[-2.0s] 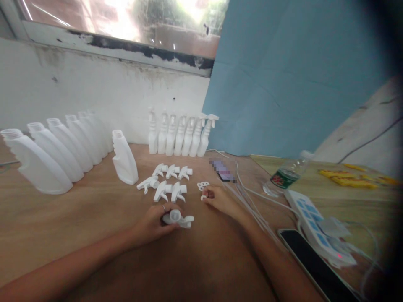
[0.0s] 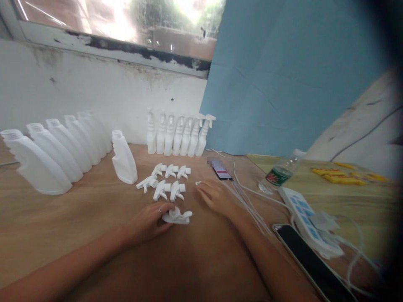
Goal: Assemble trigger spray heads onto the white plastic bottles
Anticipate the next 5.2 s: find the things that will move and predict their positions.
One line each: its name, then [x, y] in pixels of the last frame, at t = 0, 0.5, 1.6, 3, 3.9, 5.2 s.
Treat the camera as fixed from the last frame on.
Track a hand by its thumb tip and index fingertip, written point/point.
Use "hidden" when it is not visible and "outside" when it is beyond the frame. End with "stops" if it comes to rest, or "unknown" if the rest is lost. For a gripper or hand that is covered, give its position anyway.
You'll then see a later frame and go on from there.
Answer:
white trigger spray head: [177, 216] [176, 217] [176, 217] [171, 219] [212, 175] [226, 172]
thin translucent dip tube: hidden [216, 190] [200, 174] [170, 181] [205, 160] [194, 161]
left hand: [170, 223]/[175, 213] [170, 224]/[176, 213] [174, 227]/[178, 214] [175, 225]/[176, 216] [131, 169]/[106, 155] unknown
right hand: [201, 190]/[196, 190] [221, 195]/[222, 200] [190, 193]/[188, 199] [171, 212]/[177, 216] [217, 174]/[217, 171] [229, 172]/[225, 170]

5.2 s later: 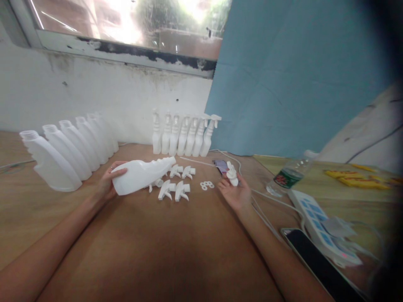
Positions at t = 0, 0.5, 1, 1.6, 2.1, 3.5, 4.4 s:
white trigger spray head: [232, 174] [230, 174] [222, 178] [205, 192] [206, 191] [207, 192] [202, 195]
white plastic bottle: hidden [138, 179] [144, 184] [154, 194] [155, 195] [157, 197] [154, 199]
thin translucent dip tube: [199, 162] [201, 171] [195, 177] hidden hidden hidden hidden
right hand: [236, 173]/[231, 171] [234, 174]/[231, 172] [222, 178]/[222, 175] [198, 200]/[201, 185] [197, 198]/[202, 187] [196, 199]/[200, 192] [192, 200]/[195, 195]

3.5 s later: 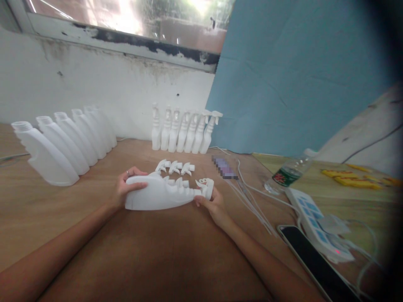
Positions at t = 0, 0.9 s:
left hand: [147, 184]/[144, 179] [171, 211]/[178, 177]

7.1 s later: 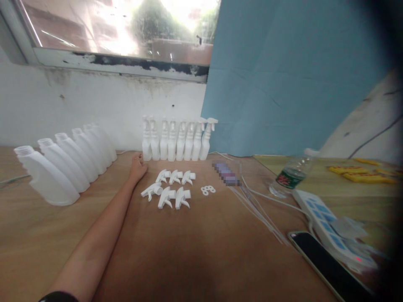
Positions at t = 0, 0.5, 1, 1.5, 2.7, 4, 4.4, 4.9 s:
white trigger spray head: [151, 190] [151, 190] [151, 190] [154, 192] [176, 217] stops
small white ring gasket: hidden hidden hidden [212, 191] [184, 204] hidden hidden hidden
left hand: [146, 165]/[142, 153] [146, 165]/[142, 153] [149, 169]/[148, 167] [155, 198]/[164, 187] [174, 225]/[173, 212] [170, 230]/[178, 220] [169, 228]/[174, 219] [168, 229]/[177, 218]

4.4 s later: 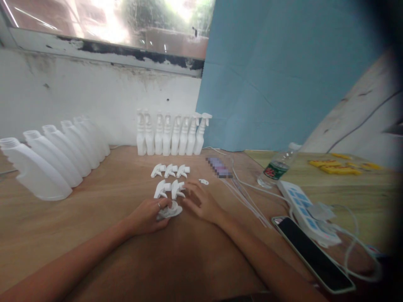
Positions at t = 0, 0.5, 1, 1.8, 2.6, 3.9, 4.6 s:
thin translucent dip tube: hidden hidden [236, 191] [226, 173] [217, 174] [194, 168] [158, 175]
left hand: [166, 217]/[170, 209] [165, 218]/[174, 208] [167, 218]/[174, 208] [168, 218]/[177, 203] [167, 219]/[178, 202] [172, 220]/[177, 204] [170, 211]/[171, 202]
right hand: [186, 200]/[183, 187] [227, 182]/[228, 183] [231, 172]/[228, 167] [215, 180]/[215, 184] [208, 185]/[207, 189] [174, 200]/[175, 205] [179, 212]/[175, 196]

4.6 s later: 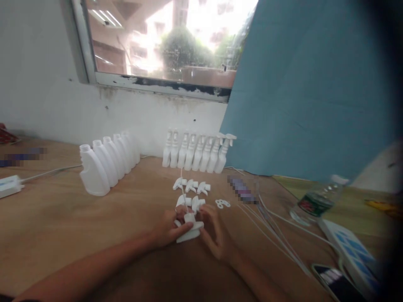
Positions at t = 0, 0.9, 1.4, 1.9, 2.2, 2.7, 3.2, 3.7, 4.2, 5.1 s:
white trigger spray head: [189, 229] [257, 193] [264, 198] [260, 199] [251, 203] [250, 204] [222, 211] [232, 208] [227, 214] [227, 211]
white plastic bottle: [94, 173] [94, 173] [91, 172] [107, 168] [159, 187] [161, 193] [175, 202] [182, 202] stops
thin translucent dip tube: [183, 190] [217, 195] [233, 198] [229, 180] [216, 192] [216, 190] hidden hidden hidden hidden
left hand: [192, 227]/[192, 218] [114, 172]/[105, 169] [106, 175]/[86, 171] [122, 178]/[97, 162] [155, 194]/[160, 176] [157, 199]/[164, 182] [172, 210]/[185, 197] [170, 196]/[162, 175] [165, 194]/[167, 202] [167, 197]/[166, 200]
right hand: [201, 230]/[199, 212] [266, 195]/[249, 183] [267, 196]/[260, 190] [264, 197]/[258, 192] [253, 200]/[250, 196] [251, 200]/[249, 196] [217, 210]/[212, 206] [217, 212]/[218, 205] [217, 221]/[217, 209] [216, 217]/[219, 205]

